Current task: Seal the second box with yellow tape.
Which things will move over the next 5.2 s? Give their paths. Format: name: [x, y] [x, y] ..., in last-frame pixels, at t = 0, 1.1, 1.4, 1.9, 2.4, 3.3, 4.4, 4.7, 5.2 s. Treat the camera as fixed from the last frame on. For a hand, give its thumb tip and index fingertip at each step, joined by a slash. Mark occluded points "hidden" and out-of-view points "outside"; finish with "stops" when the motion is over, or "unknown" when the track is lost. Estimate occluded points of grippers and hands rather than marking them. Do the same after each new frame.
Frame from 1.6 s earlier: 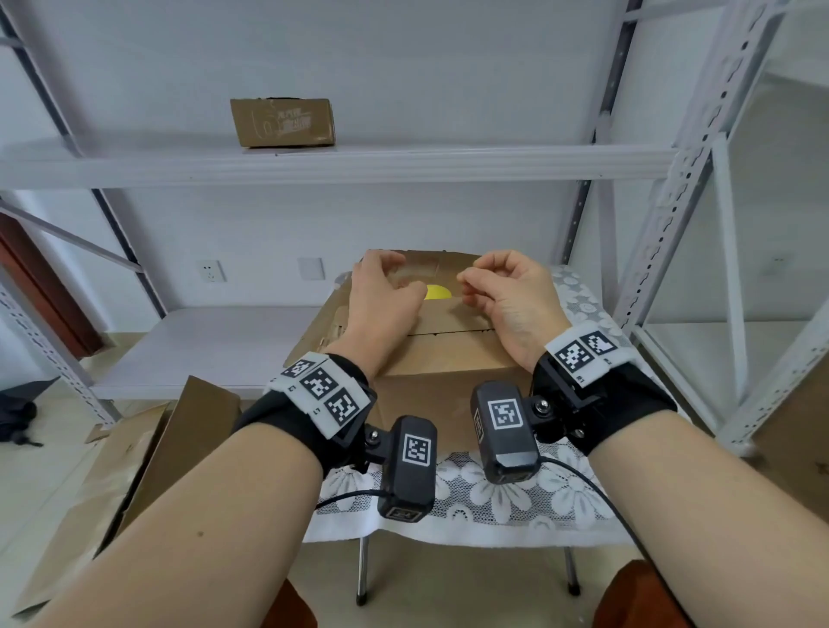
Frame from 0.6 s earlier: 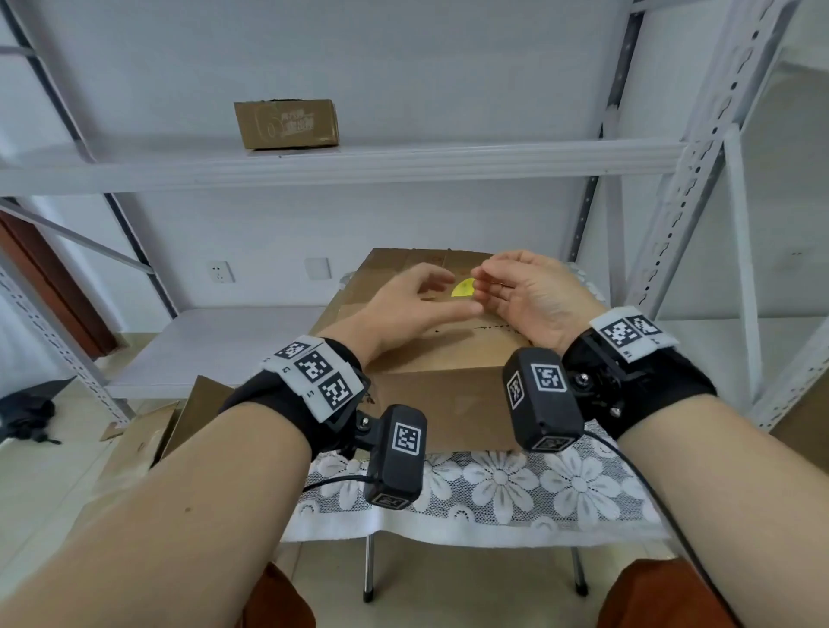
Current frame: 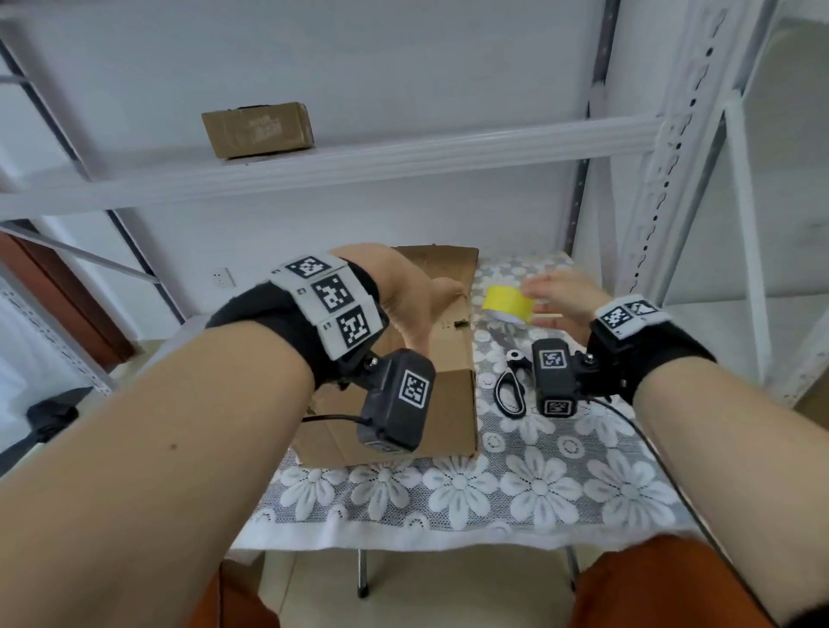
yellow tape roll: [508, 304] [503, 221] [432, 232] [419, 244] [387, 256] [359, 262] [356, 279] [360, 276] [356, 267]
large closed cardboard box: [402, 352] [389, 358] [379, 357] stops
left hand: [422, 381]/[454, 288] [462, 295]/[426, 261] [414, 312]/[428, 271] [390, 291]/[402, 268] [351, 267]/[361, 246] [364, 281]/[351, 238] [345, 285]/[353, 274] [357, 281]/[360, 263] [329, 236]/[347, 242]
right hand: [519, 294]/[517, 289] [546, 194]/[520, 250] [479, 214]/[448, 256] [455, 217]/[430, 258] [423, 235]/[399, 247] [347, 305]/[373, 277] [330, 287]/[341, 290] [366, 260]/[346, 279] [352, 291]/[354, 274]

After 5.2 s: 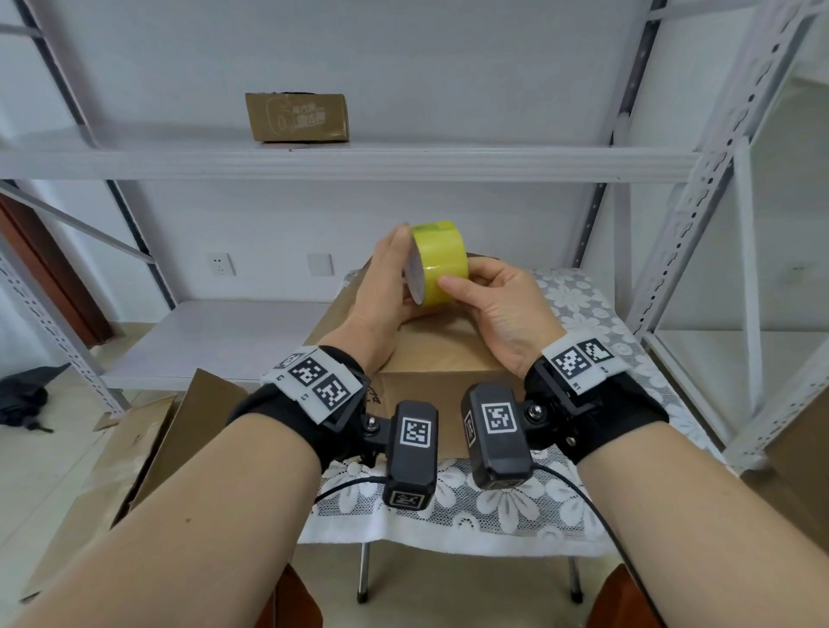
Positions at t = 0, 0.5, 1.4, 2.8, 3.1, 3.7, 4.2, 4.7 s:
yellow tape roll: [437, 263] [438, 262] [435, 263] [460, 271] [450, 268] [446, 266] [444, 266] [438, 259]
left hand: [414, 229]/[417, 238] [458, 300]/[423, 239] [437, 246]/[429, 245] [463, 317]/[453, 238] [471, 309]/[437, 238] [463, 313]/[433, 239] [466, 310]/[430, 237] [468, 296]/[416, 233]
right hand: [438, 286]/[441, 269] [467, 258]/[453, 264] [446, 265]/[442, 276] [449, 262]/[453, 270] [444, 279]/[445, 266] [445, 278]/[436, 271] [461, 260]/[443, 265] [476, 275]/[473, 238]

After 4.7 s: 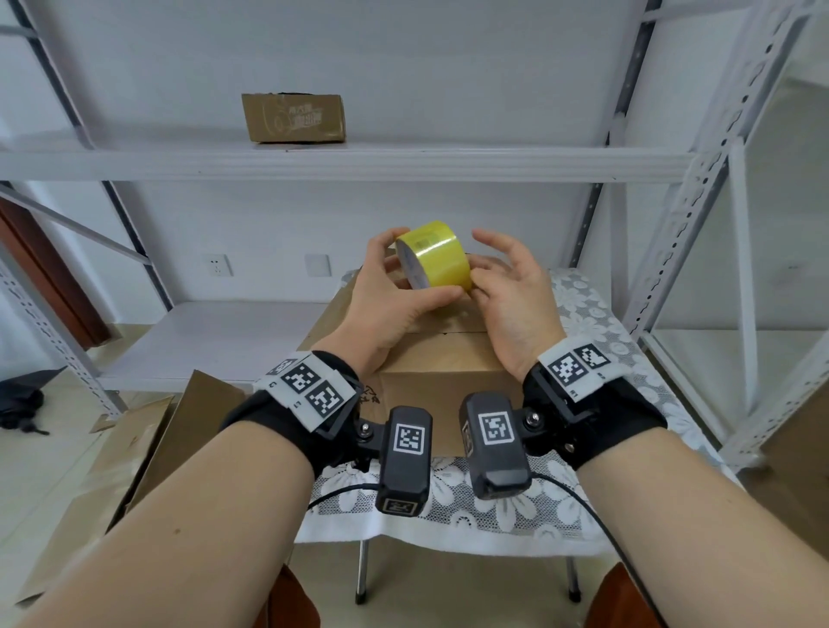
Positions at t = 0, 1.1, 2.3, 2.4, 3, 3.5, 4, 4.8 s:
left hand: [464, 295]/[412, 233] [460, 308]/[421, 235] [460, 298]/[416, 230] [454, 300]/[414, 232] [451, 306]/[418, 234] [454, 313]/[421, 234] [447, 305]/[408, 228] [458, 281]/[423, 213]
right hand: [472, 275]/[469, 238] [467, 271]/[465, 276] [461, 282]/[456, 285] [462, 283]/[457, 285] [445, 285]/[446, 276] [447, 288]/[447, 295] [444, 291]/[444, 298] [459, 274]/[454, 272]

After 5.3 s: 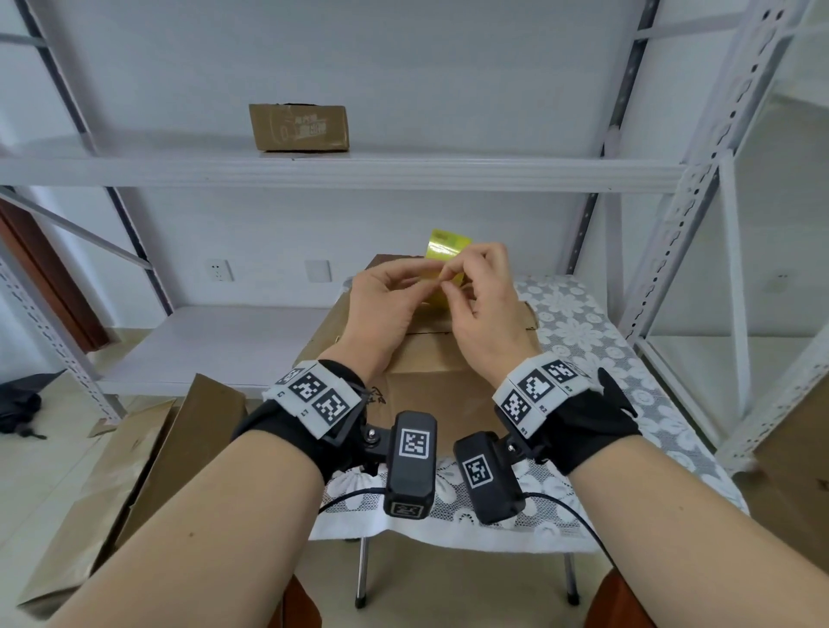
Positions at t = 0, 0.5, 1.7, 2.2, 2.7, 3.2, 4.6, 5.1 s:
yellow tape roll: [447, 259] [412, 267] [399, 291] [396, 293] stops
left hand: [439, 285]/[443, 264] [383, 261]/[384, 253] [365, 273]/[368, 287] [347, 292]/[349, 294] [330, 307]/[335, 309] [321, 322]/[330, 322] [314, 343]/[327, 339] unknown
right hand: [448, 280]/[445, 280] [421, 297]/[453, 236] [420, 300]/[427, 281] [414, 304]/[423, 274] [395, 305]/[417, 281] [401, 289]/[413, 285] [403, 310]/[415, 299] [399, 273]/[418, 291]

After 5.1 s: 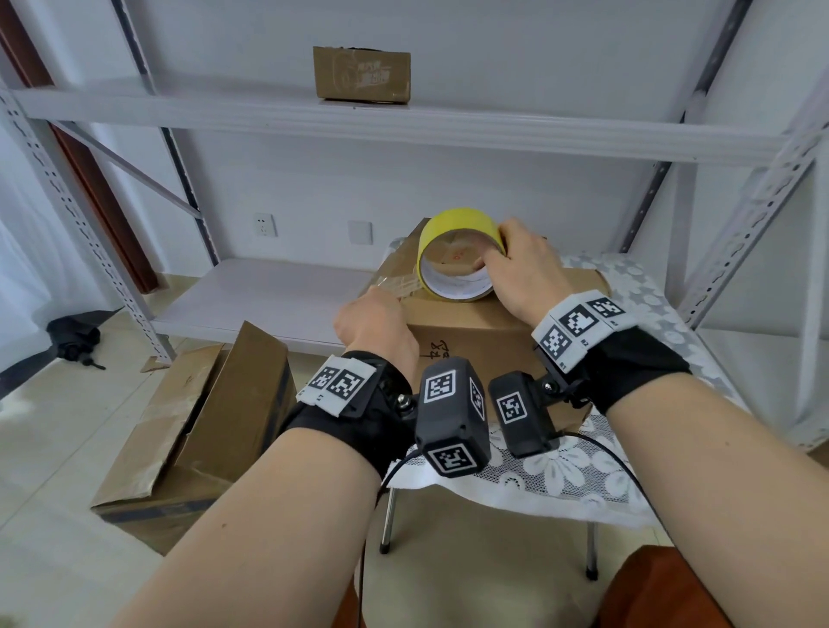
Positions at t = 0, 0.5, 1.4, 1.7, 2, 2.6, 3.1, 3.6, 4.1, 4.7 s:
yellow tape roll: [460, 254] [460, 255] [455, 254] [456, 256] [478, 254] [488, 254] [490, 256] [505, 258] [518, 259] [533, 261]
right hand: [472, 227]/[487, 249] [482, 236]/[496, 251] [466, 260]/[478, 262] [483, 250]/[478, 256] [513, 254]/[494, 246] [515, 257]/[524, 272] [516, 252]/[501, 260] [536, 258]/[554, 273] [549, 261]/[547, 273] [558, 259]/[545, 254]

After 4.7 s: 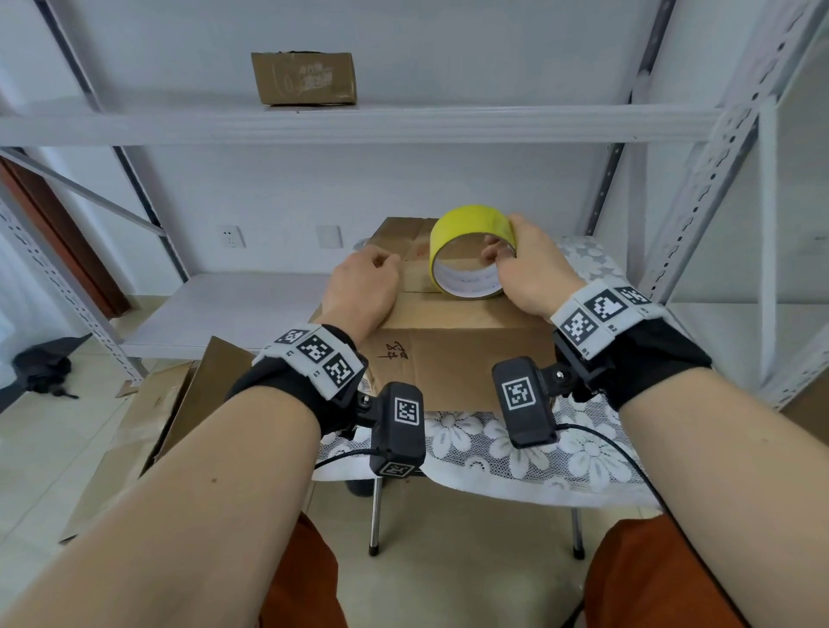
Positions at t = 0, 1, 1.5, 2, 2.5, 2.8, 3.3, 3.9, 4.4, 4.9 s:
yellow tape roll: [473, 251] [482, 248] [479, 248] [470, 248] [475, 245] [475, 245] [498, 245] [513, 246] [514, 244] [536, 243]
left hand: [390, 254]/[396, 257] [389, 247]/[396, 240] [482, 339]/[418, 253] [483, 336]/[436, 272] [487, 348]/[451, 253] [485, 344]/[444, 254] [494, 347]/[448, 249] [504, 353]/[464, 251] [521, 346]/[478, 252] [520, 349]/[483, 247]
right hand: [495, 248]/[485, 244] [517, 255]/[494, 242] [511, 253]/[492, 245] [492, 263]/[485, 259] [503, 249]/[498, 251] [510, 241]/[507, 250] [530, 243]/[521, 244] [548, 246]/[532, 242] [533, 257]/[532, 264] [570, 241]/[553, 252]

